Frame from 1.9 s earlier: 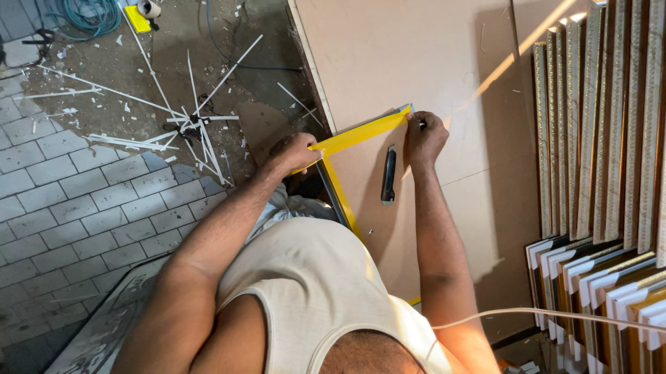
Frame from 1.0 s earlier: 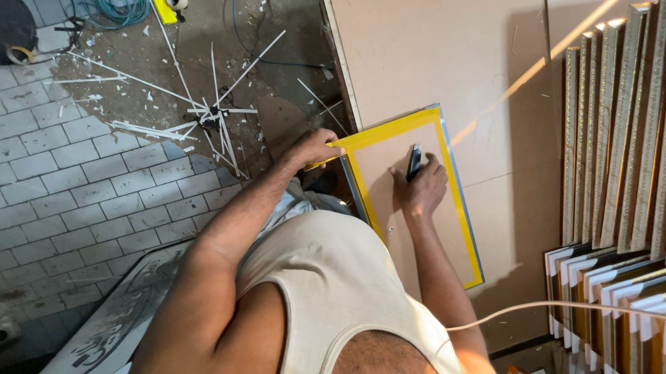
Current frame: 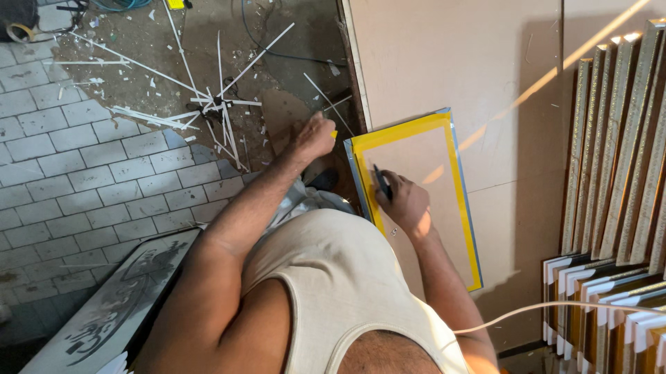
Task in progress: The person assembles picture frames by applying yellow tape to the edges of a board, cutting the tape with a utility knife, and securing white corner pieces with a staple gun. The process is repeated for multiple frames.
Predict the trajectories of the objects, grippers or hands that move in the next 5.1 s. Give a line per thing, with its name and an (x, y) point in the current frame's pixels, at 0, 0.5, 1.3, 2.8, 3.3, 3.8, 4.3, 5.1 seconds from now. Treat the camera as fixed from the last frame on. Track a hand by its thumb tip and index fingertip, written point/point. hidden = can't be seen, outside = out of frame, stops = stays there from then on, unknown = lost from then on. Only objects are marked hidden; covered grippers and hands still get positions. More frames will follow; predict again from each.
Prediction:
picture frame with yellow-taped back: (418, 216) (425, 214) (427, 221) (445, 242) (495, 324) outside (547, 337) (581, 356)
yellow tape roll: (329, 135) (348, 137) (347, 137) (413, 64) stops
black utility knife: (382, 183) (541, 269) stops
white card corner piece: hidden hidden hidden hidden hidden hidden outside (557, 365)
left hand: (334, 139)/(331, 133) (364, 153)/(358, 132) (366, 147)/(357, 126) (396, 232)/(415, 243) (422, 267)/(456, 285) (497, 337)/(534, 347) outside outside
right hand: (378, 190)/(384, 173) (375, 161)/(370, 145) (389, 143)/(401, 131) (424, 354)/(433, 369) outside outside outside (532, 350)/(536, 352)

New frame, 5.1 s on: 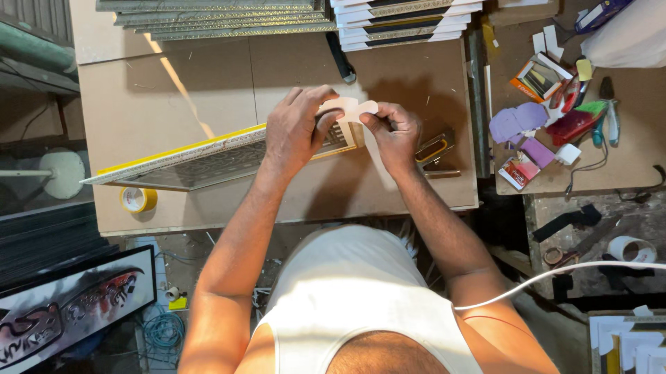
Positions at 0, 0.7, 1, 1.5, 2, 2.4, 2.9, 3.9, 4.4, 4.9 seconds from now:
picture frame with yellow-taped back: (219, 161) (215, 175) (241, 190) (256, 189) (254, 190) (252, 191) (253, 194) (252, 194) (213, 255) (270, 175)
metal staple gun with yellow trim: (435, 154) (435, 154) (435, 154) (435, 154) (433, 160) (393, 188) (383, 186) (414, 163) stops
white card corner piece: (350, 109) (353, 138) (354, 185) (356, 177) (360, 175) (360, 177) (362, 177) (350, 166) hidden hidden
left hand: (343, 113)/(333, 90) (343, 153)/(342, 134) (259, 218)/(259, 183) (318, 227)/(312, 183) (360, 192)/(356, 174) (361, 190)/(357, 171) (364, 190)/(360, 172) (189, 246)/(166, 240) (256, 311)/(230, 299) (254, 206)/(210, 201)
right hand: (363, 117)/(370, 111) (346, 147)/(359, 133) (356, 193)/(365, 178) (368, 185)/(363, 179) (410, 188)/(415, 155) (381, 193)/(399, 191) (370, 192)/(389, 190) (346, 199)/(333, 182) (360, 167)/(352, 145) (503, 123)/(520, 107)

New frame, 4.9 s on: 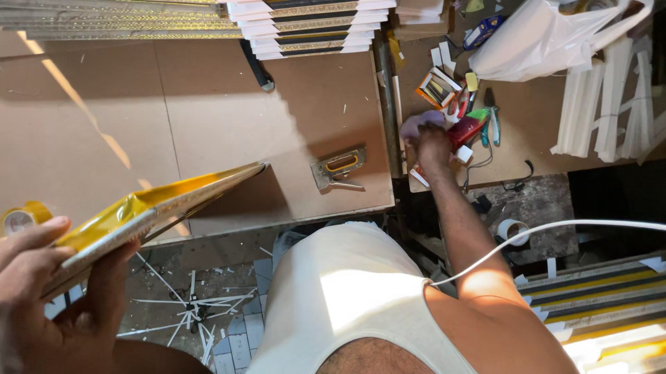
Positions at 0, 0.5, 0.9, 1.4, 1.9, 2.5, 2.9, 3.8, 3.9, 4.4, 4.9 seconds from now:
picture frame with yellow-taped back: (156, 213) (100, 208) (16, 249) (5, 259) (59, 333) (166, 216) (174, 203) (192, 210) (190, 210) (192, 200) (122, 234)
metal staple gun with yellow trim: (339, 168) (339, 168) (339, 168) (339, 168) (339, 168) (339, 168) (339, 168) (316, 191) (316, 190) (347, 158) (347, 158)
white card corner piece: (425, 125) (389, 90) (166, 122) (114, 156) (183, 301) (281, 215) (288, 197) (291, 197) (287, 195) (296, 190) hidden
left hand: (140, 247)/(81, 250) (139, 204)/(68, 191) (113, 197)/outside (85, 186)/(23, 167) (158, 344)/(94, 324) (255, 255)/(245, 231) (302, 212)/(286, 192) (297, 203)/(287, 195) (298, 204)/(288, 194) (196, 240)/(164, 255) (176, 214)/(163, 223)
right hand: (405, 132)/(418, 118) (404, 91)/(405, 94) (213, 125)/(217, 109) (154, 150)/(170, 113) (205, 317)/(207, 262) (298, 215)/(296, 215) (306, 198)/(292, 197) (310, 204)/(322, 193) (303, 204)/(319, 193) (301, 212)/(287, 198) (319, 170)/(320, 150)

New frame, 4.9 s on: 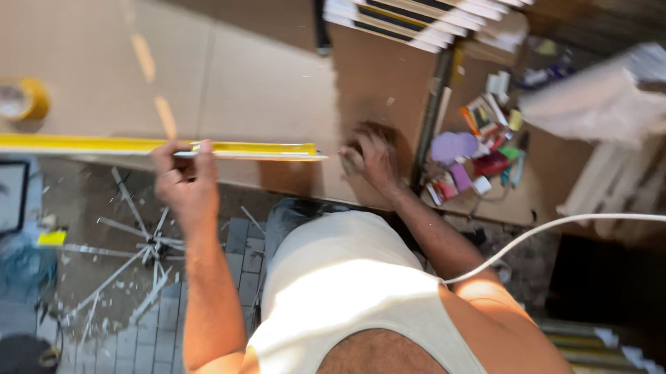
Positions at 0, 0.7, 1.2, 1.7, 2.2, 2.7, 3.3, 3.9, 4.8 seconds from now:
picture frame with yellow-taped back: (146, 148) (179, 132) (174, 127) (177, 131) (161, 137) (180, 167) (195, 148) (192, 151) (200, 148)
metal staple gun with yellow trim: (375, 150) (375, 150) (375, 150) (375, 150) (375, 150) (375, 150) (375, 150) (342, 175) (351, 153)
white card corner piece: hidden hidden hidden hidden hidden (300, 140) (267, 70) (270, 70) (273, 70)
white card corner piece: hidden (452, 145) (331, 114) (321, 123) (317, 137) (300, 192) (309, 159) (313, 162) (316, 159)
left hand: (205, 146)/(189, 151) (301, 157)/(283, 139) (315, 137)/(304, 107) (308, 128)/(307, 109) (305, 147)/(309, 133) (178, 201)/(188, 172) (299, 184)/(306, 152) (310, 175)/(310, 157) (177, 162)/(130, 155)
right hand: (349, 153)/(357, 133) (461, 147)/(468, 141) (340, 135)/(347, 128) (324, 130)/(336, 123) (309, 145)/(325, 136) (308, 196)/(315, 187) (318, 170)/(313, 164) (340, 183)/(351, 177) (322, 176)/(339, 156)

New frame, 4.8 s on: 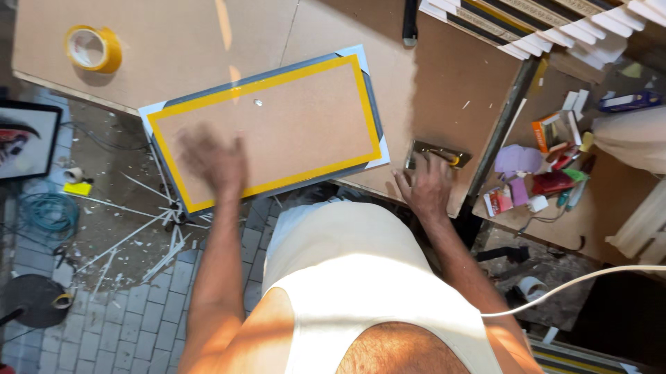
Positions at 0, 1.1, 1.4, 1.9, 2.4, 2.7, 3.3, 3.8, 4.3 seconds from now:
picture frame with yellow-taped back: (265, 127) (335, 158) (351, 134) (405, 128) (389, 136) (378, 143) (324, 253) (307, 163) (286, 121)
metal staple gun with yellow trim: (439, 158) (461, 168) stops
white card corner piece: (355, 55) hidden hidden (28, 162) (24, 157) hidden outside (271, 293) (306, 224)
white card corner piece: (381, 155) hidden hidden hidden hidden hidden (423, 130) (323, 49) hidden
white card corner piece: hidden (534, 159) (528, 162) (528, 76) (479, 59) (486, 109) (415, 346) (407, 222) (384, 167)
left hand: (241, 138)/(197, 124) (298, 201)/(284, 172) (313, 162)/(290, 132) (489, 126)/(515, 57) (473, 101)/(493, 52) (469, 135)/(507, 98) (273, 355)/(294, 280) (337, 251)/(345, 218) (376, 195)/(381, 159)
right hand: (393, 174)/(414, 157) (511, 157)/(531, 157) (531, 162)/(531, 152) (551, 117)/(588, 93) (465, 84)/(512, 63) (474, 114)/(524, 100) outside/(435, 331) (415, 216)/(417, 219) (397, 177)/(390, 171)

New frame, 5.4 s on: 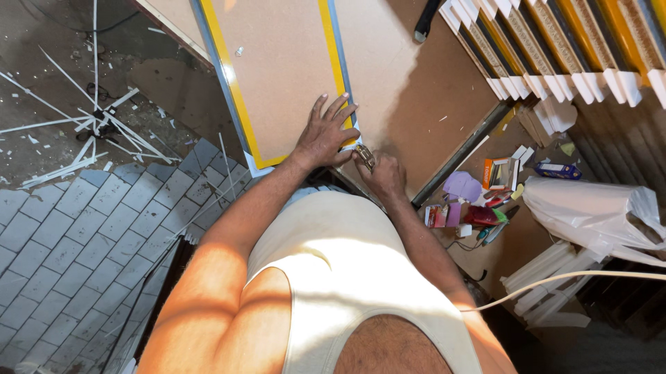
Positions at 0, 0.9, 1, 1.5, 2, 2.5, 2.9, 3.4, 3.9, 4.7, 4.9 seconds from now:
picture frame with yellow-taped back: (276, 62) (341, 20) outside outside outside outside outside hidden hidden hidden hidden
yellow tape roll: outside outside outside outside outside outside outside outside outside (213, 132) (221, 154)
metal staple gun with yellow trim: (365, 158) (404, 153) stops
white card corner piece: (256, 167) hidden hidden hidden outside outside outside hidden hidden hidden hidden
white card corner piece: hidden (381, 153) (507, 78) outside outside outside outside hidden hidden hidden hidden
picture frame with gold calligraphy: hidden hidden hidden outside outside outside outside outside outside outside (247, 8)
left hand: (350, 153)/(353, 139) (311, 120)/(309, 80) (313, 119)/(308, 75) (211, 79)/(210, 60) (175, 28)/(175, 9) (199, 13)/outside outside outside outside (199, 113)/(196, 108) (210, 143)/(208, 141)
right hand: (354, 157)/(371, 164) (397, 138)/(416, 116) (455, 108)/(461, 108) outside outside outside/(665, 8) outside outside outside (363, 32)/(390, 17) (333, 81)/(330, 55)

